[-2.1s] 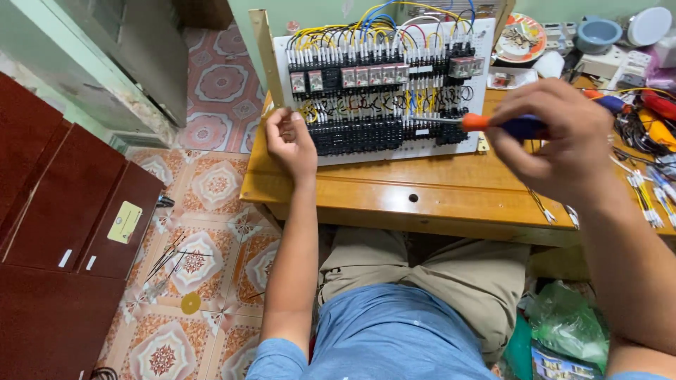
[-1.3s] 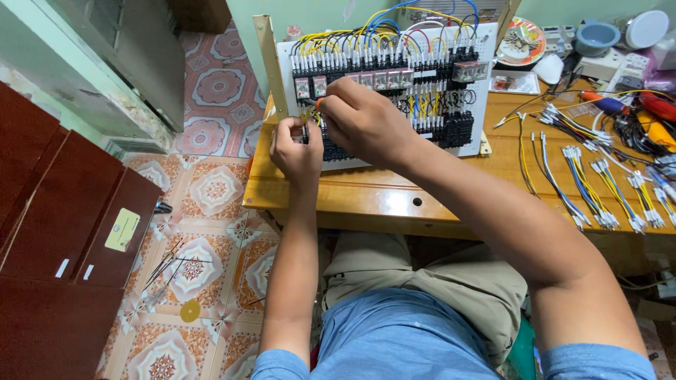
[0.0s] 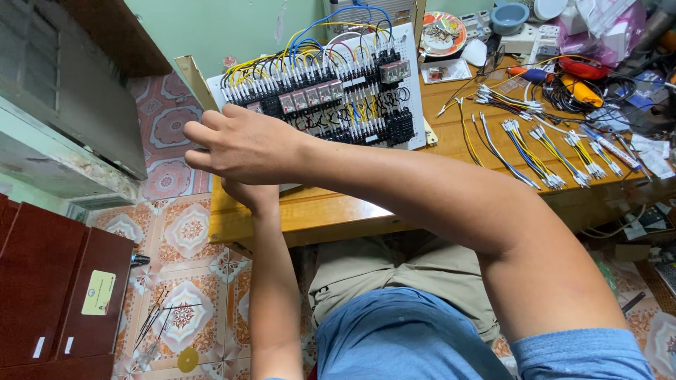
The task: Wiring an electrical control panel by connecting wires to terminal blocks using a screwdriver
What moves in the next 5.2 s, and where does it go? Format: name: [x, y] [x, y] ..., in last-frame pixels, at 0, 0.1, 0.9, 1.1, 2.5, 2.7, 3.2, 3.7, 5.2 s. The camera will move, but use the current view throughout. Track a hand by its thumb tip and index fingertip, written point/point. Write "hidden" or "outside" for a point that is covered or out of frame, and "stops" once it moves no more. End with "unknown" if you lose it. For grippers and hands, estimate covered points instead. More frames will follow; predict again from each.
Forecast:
left hand: [265, 151]/[264, 151] [267, 150]/[266, 151] [261, 150]/[264, 150] [260, 152]/[263, 152] [246, 167]/[251, 157] [248, 163]/[252, 153] [252, 156]/[253, 148] [256, 149]/[255, 142] [245, 147]/[247, 153]
right hand: [212, 150]/[190, 152] [211, 147]/[191, 149] [211, 154]/[196, 158] [215, 154]/[200, 157] [225, 134]/[210, 133] [224, 137]/[215, 136] [228, 149]/[208, 135] [224, 143]/[212, 134] [247, 165]/[248, 151]

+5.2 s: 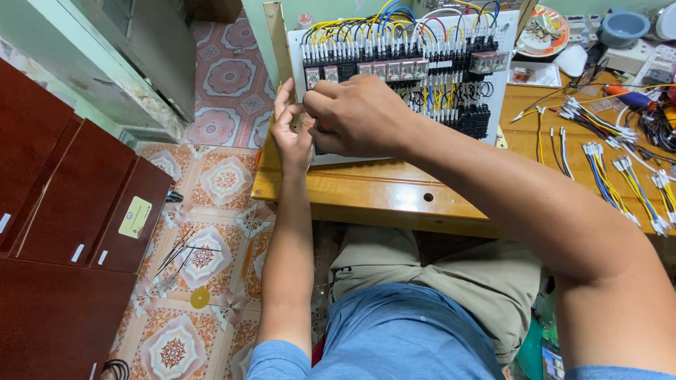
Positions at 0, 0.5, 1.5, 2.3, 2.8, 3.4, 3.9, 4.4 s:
short yellow jumper wire: hidden hidden [320, 104] [298, 99] stops
left hand: [311, 110]/[311, 117] [322, 110]/[316, 102] [318, 111]/[316, 113] [290, 105]/[296, 104] [293, 101]/[298, 101] stops
right hand: [317, 128]/[322, 114] [310, 136]/[310, 120] [295, 161]/[289, 158] [300, 155]/[295, 149] [309, 152]/[304, 151] [311, 151]/[312, 153] [301, 148]/[290, 143] [299, 151]/[292, 146]

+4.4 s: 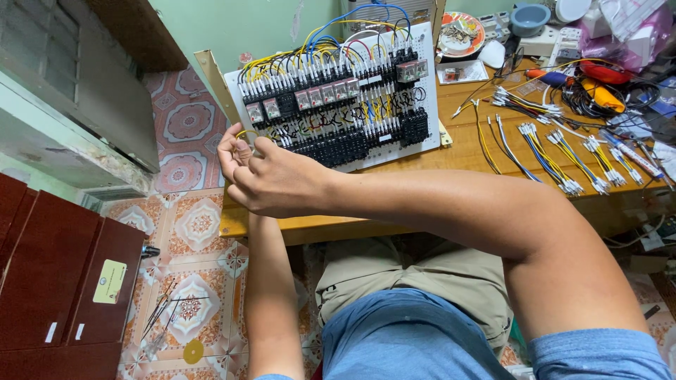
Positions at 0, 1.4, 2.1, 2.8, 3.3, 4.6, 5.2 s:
orange and blue screwdriver: hidden [442, 166] [437, 168] [432, 178] [434, 174] [425, 170] [421, 172]
short yellow jumper wire: [244, 132] [405, 182] [402, 170] [395, 183] [395, 182] [391, 179] [390, 176]
left hand: [244, 138]/[250, 137] [412, 171]/[405, 176] [396, 163]/[392, 165] [373, 158]/[373, 168] [370, 157]/[372, 171] [365, 163]/[372, 172] [374, 163]/[369, 164]
right hand: [248, 184]/[241, 180] [418, 177]/[412, 167] [414, 177]/[416, 183] [407, 191]/[411, 196] [412, 183]/[414, 192] [407, 182]/[412, 186] [406, 188]/[410, 191]

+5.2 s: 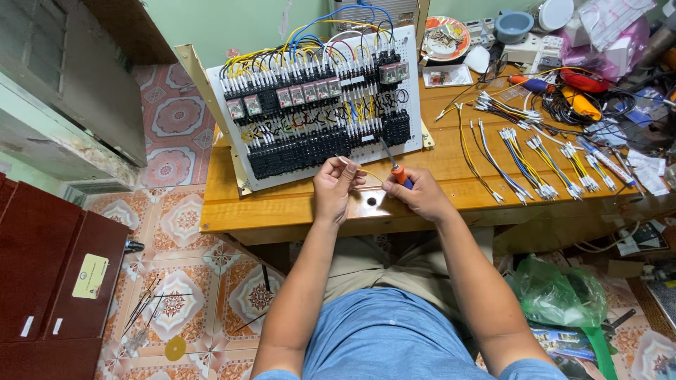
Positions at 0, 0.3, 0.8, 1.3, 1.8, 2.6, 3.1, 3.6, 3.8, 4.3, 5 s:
left hand: [353, 162]/[349, 162] [351, 161]/[348, 164] [360, 164]/[357, 166] [359, 165]/[356, 166] [361, 168]/[356, 168] [353, 166]/[349, 166] [353, 166]/[346, 166] [348, 163]/[342, 166] [348, 161]/[342, 166] [340, 161]/[338, 165] [341, 166]/[336, 169]

